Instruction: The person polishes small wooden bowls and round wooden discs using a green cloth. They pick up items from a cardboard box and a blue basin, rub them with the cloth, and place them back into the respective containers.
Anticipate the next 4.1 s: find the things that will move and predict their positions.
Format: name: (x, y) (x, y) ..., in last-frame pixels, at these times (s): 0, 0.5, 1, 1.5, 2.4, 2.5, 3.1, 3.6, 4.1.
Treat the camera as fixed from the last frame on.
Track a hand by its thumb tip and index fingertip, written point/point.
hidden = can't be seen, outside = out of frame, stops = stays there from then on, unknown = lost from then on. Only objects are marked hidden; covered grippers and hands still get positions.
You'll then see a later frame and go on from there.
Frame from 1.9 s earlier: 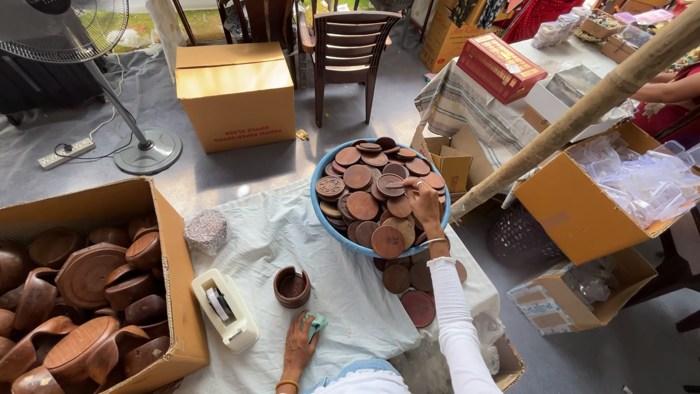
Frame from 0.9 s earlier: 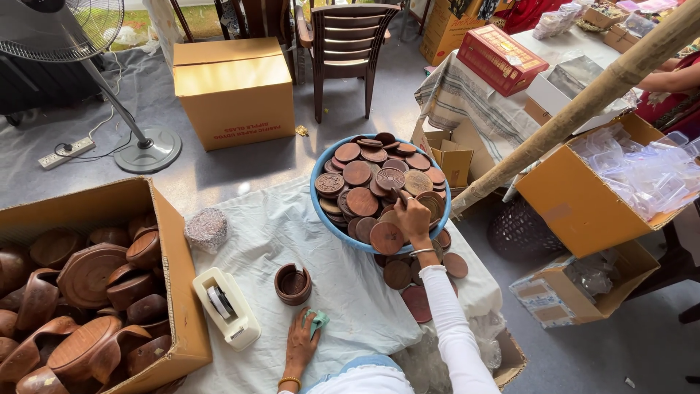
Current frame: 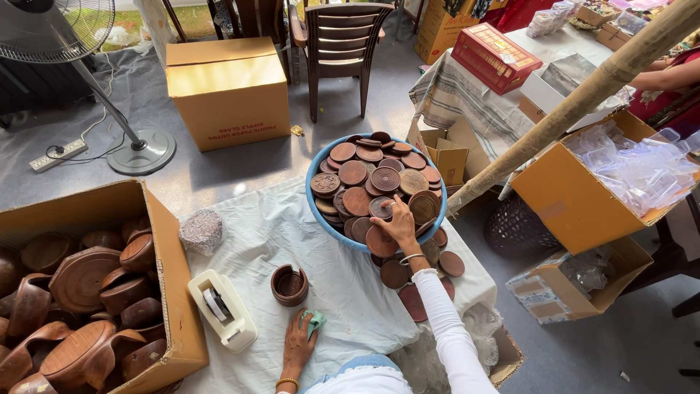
dark carved wooden disc: (382, 207) (326, 243) (285, 279) (290, 286) (290, 286) (290, 286) (290, 286) hidden hidden
reddish-brown wooden disc: hidden hidden hidden hidden hidden hidden (330, 241) (293, 279) (295, 268)
right hand: (371, 219)/(385, 204) (320, 255)/(332, 229) (281, 295)/(289, 257) (292, 292)/(303, 255) (371, 231)/(341, 221) (360, 231)/(345, 228) (340, 246)/(336, 243) (312, 288)/(303, 286) (350, 230)/(341, 208)

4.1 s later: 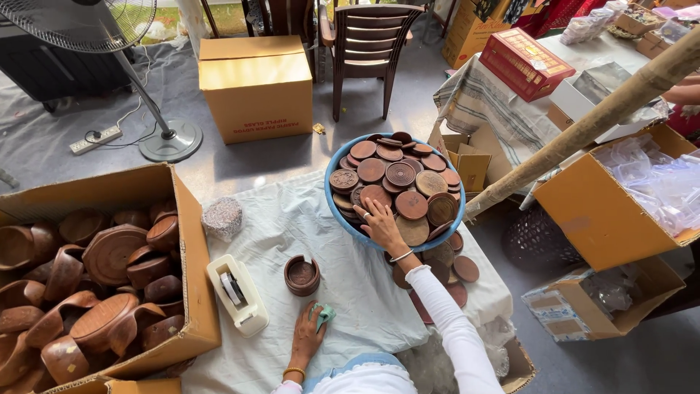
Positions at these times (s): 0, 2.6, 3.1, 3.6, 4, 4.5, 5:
green cloth: (324, 315) hidden hidden (320, 264) (346, 243) (357, 257) (332, 275)
dark carved wooden disc: hidden hidden hidden (372, 115) (353, 193) (348, 215) (309, 235)
right hand: (362, 226)/(355, 203) (388, 108)/(381, 100) (375, 119)/(372, 118) (365, 119)/(366, 120) (354, 185)/(354, 188) (353, 210)/(358, 203) (397, 155)/(401, 149)

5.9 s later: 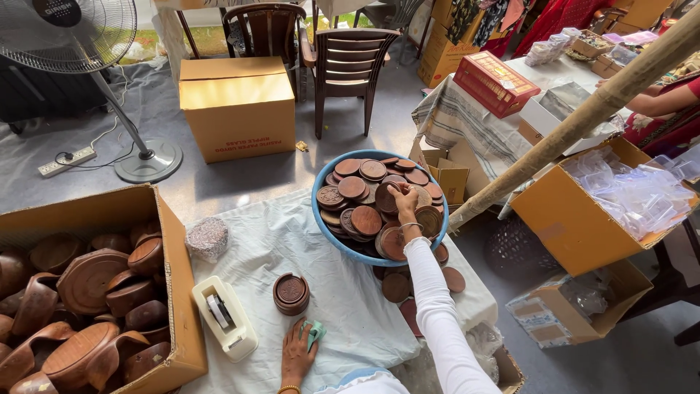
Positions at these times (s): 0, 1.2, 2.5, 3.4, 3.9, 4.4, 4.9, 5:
green cloth: (315, 333) (313, 336) (296, 327) (289, 329) (292, 338) (288, 341) (273, 337) (273, 338)
small notched wooden bowl: (291, 294) (291, 294) (283, 301) (288, 309) (291, 317) (281, 323) (266, 317) (266, 316)
dark ring-carved wooden disc: (388, 197) (382, 221) stops
stack of wooden discs: hidden (286, 296) (282, 298) (286, 305) (292, 314) (297, 313) (321, 304) (320, 305)
left hand: (316, 341)/(310, 323) (314, 343)/(309, 326) (301, 320)/(263, 312) (298, 330)/(263, 308) (304, 333)/(268, 313) (300, 334)/(267, 315) (284, 332)/(243, 320) (285, 332)/(241, 320)
right hand: (388, 186)/(396, 182) (293, 292)/(290, 291) (272, 299)/(296, 291) (277, 310)/(300, 291) (286, 311)/(294, 315) (303, 305)/(298, 308) (326, 286)/(324, 303) (327, 286)/(321, 308)

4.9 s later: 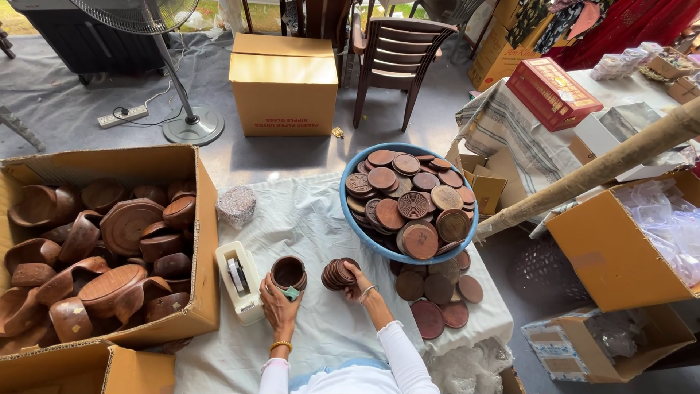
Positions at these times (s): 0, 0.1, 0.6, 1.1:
green cloth: (291, 293) (291, 293) (295, 296) (346, 288)
left hand: (302, 291)/(267, 271) (303, 291)/(266, 271) (304, 292)/(288, 275) (329, 282)/(310, 268)
right hand: (347, 258)/(342, 275) (347, 259)/(338, 278) (336, 278)/(342, 289) (343, 280)/(348, 266)

